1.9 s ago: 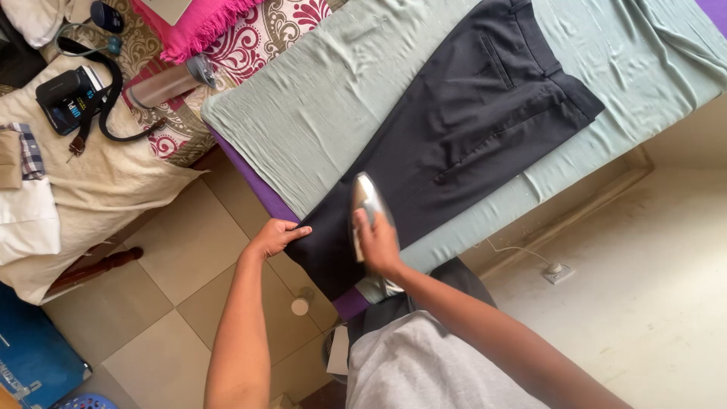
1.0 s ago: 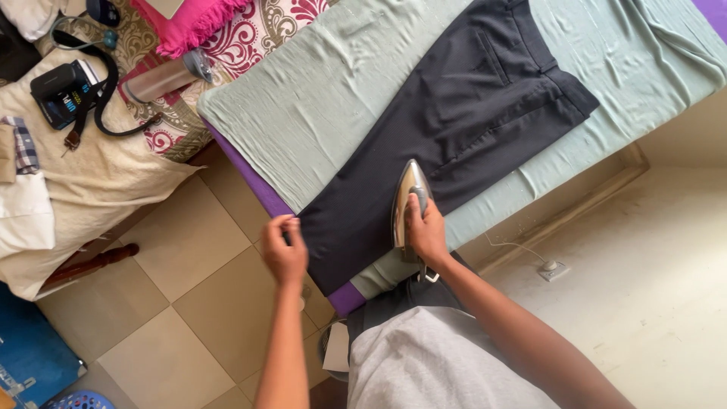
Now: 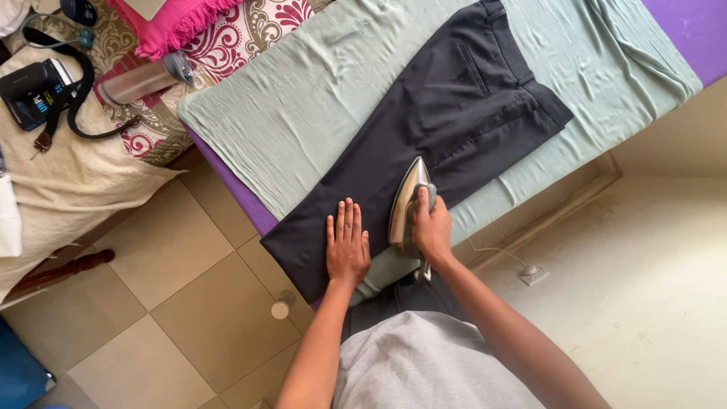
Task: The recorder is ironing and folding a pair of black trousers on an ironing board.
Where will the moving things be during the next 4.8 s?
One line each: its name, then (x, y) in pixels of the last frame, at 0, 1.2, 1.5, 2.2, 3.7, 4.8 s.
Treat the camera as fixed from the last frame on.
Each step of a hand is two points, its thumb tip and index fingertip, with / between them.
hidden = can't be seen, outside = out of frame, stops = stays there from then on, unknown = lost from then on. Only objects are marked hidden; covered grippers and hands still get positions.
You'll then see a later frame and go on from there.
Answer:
silver and grey clothes iron: (412, 204) (457, 144) (410, 177) (469, 138) (423, 123) (432, 59)
left hand: (365, 231)/(353, 204) (365, 232)/(353, 204) (363, 231)/(352, 204) (363, 232)/(353, 204) (362, 230)/(352, 202) (336, 204)/(302, 185)
right hand: (423, 189)/(417, 206) (486, 121)/(469, 135) (421, 155)/(411, 169) (502, 110)/(485, 124) (436, 89)/(427, 106) (452, 16)/(436, 43)

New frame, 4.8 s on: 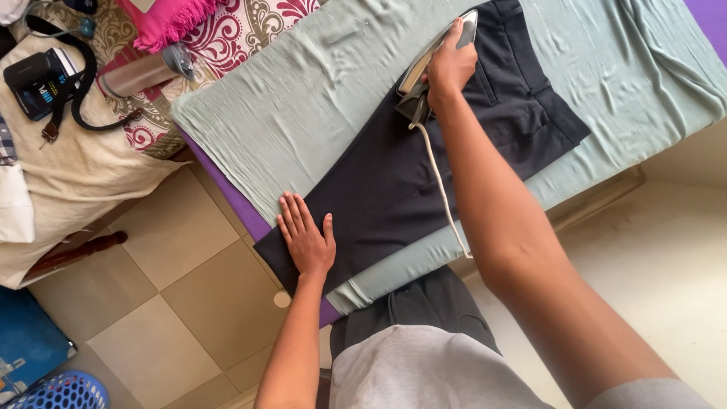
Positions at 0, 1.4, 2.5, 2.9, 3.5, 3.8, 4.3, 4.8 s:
silver and grey clothes iron: (436, 65) (423, 146) (501, 182) (666, 129) (712, 99) (708, 92) (699, 97) (699, 97)
left hand: (328, 214)/(293, 194) (324, 214)/(296, 192) (326, 215)/(297, 193) (356, 226)/(333, 203) (485, 216)/(490, 187) (543, 178)/(556, 142) (543, 154)/(550, 142) (510, 134)/(503, 122)
right hand: (460, 18)/(442, 47) (430, 113)/(429, 132) (509, 160)/(503, 178) (661, 139)/(668, 140) (687, 117)/(701, 114) (681, 110)/(695, 108) (623, 157)/(661, 162) (526, 130)/(540, 101)

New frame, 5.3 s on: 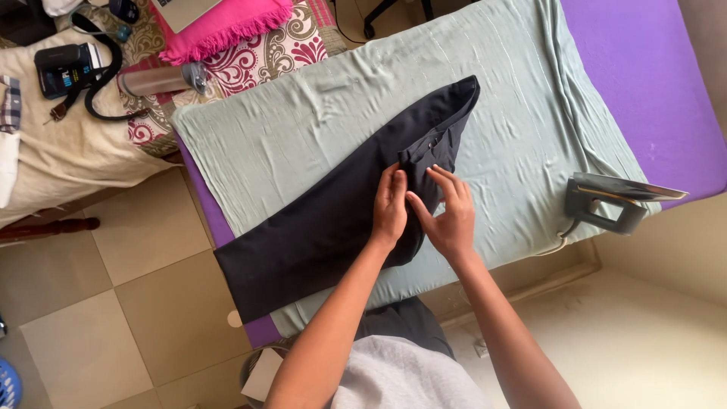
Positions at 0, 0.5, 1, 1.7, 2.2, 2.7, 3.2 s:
left hand: (399, 174)/(407, 165) (412, 160)/(413, 160) (433, 155)/(428, 147) (442, 155)/(437, 143) (447, 164)/(445, 149) (432, 172)/(440, 152) (400, 200)/(396, 190)
right hand: (412, 194)/(427, 170) (442, 171)/(443, 169) (448, 158)/(452, 157) (454, 155)/(454, 146) (460, 158)/(460, 157) (451, 173)/(469, 134) (462, 144)/(459, 124)

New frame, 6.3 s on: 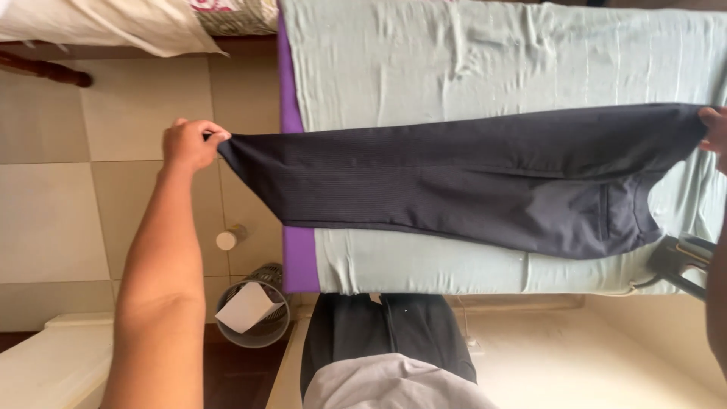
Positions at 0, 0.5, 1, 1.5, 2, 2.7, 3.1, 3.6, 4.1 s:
black trousers: (466, 180) (448, 181) (465, 180) stops
left hand: (224, 134)/(219, 132) (233, 154)/(212, 140) (315, 222)/(315, 228) (312, 223)/(312, 230) (335, 221)/(335, 230) (329, 220)/(331, 227) (324, 226)/(326, 232) (307, 225)/(305, 228) (280, 209)/(292, 194)

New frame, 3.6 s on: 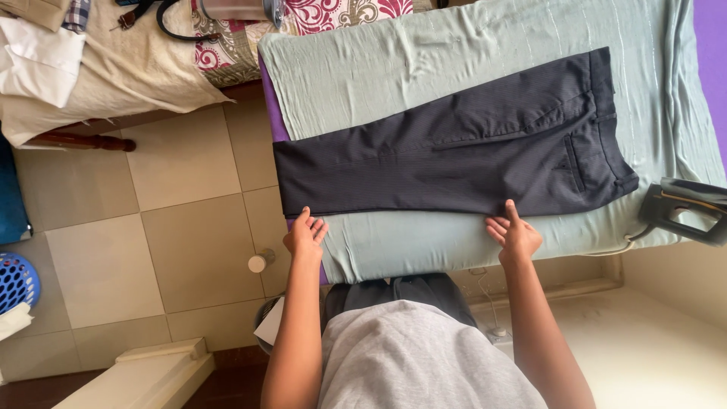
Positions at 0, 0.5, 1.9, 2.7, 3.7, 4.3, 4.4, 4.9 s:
silver and grey clothes iron: (686, 210) (686, 210) (686, 210) (686, 210) (686, 210) outside outside outside
black trousers: (450, 152) (448, 152) (434, 160) (448, 162) (445, 154) (436, 159) stops
left hand: (307, 209)/(308, 214) (277, 192)/(288, 182) (450, 103)/(449, 101) (577, 48)/(567, 47) (566, 58)/(562, 43) (532, 73)/(512, 70) (519, 81)/(500, 69) (539, 80)/(512, 74)
right hand: (508, 202)/(503, 214) (520, 202)/(517, 203) (585, 193)/(576, 191) (603, 190)/(595, 193) (655, 213)/(673, 235) outside (722, 210)/outside (639, 186)/(617, 188)

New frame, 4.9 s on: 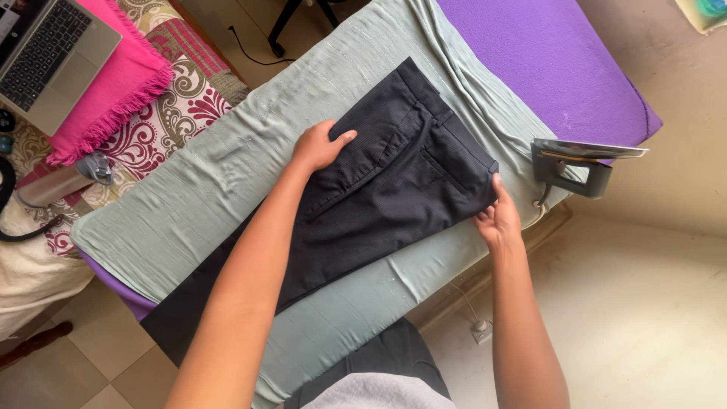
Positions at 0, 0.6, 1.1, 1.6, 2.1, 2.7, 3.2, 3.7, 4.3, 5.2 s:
black trousers: (327, 222) (358, 196) (364, 181) (380, 176) (366, 177) (352, 195) (373, 166) (410, 130) (387, 160) (356, 216)
left hand: (354, 134)/(334, 133) (403, 61)/(395, 60) (415, 56)/(410, 56) (303, 157)/(306, 148) (198, 302)/(186, 291) (200, 291)/(193, 285) (211, 269)/(210, 260) (205, 254)/(200, 245) (214, 299)/(220, 300) (179, 326)/(187, 323)
right hand: (496, 177)/(483, 184) (509, 162)/(508, 164) (527, 143)/(522, 136) (469, 180)/(471, 185) (477, 161)/(475, 172) (472, 52)/(495, 38) (498, 31)/(523, 14) (473, 62)/(478, 61) (347, 222)/(353, 228) (316, 291)/(322, 294)

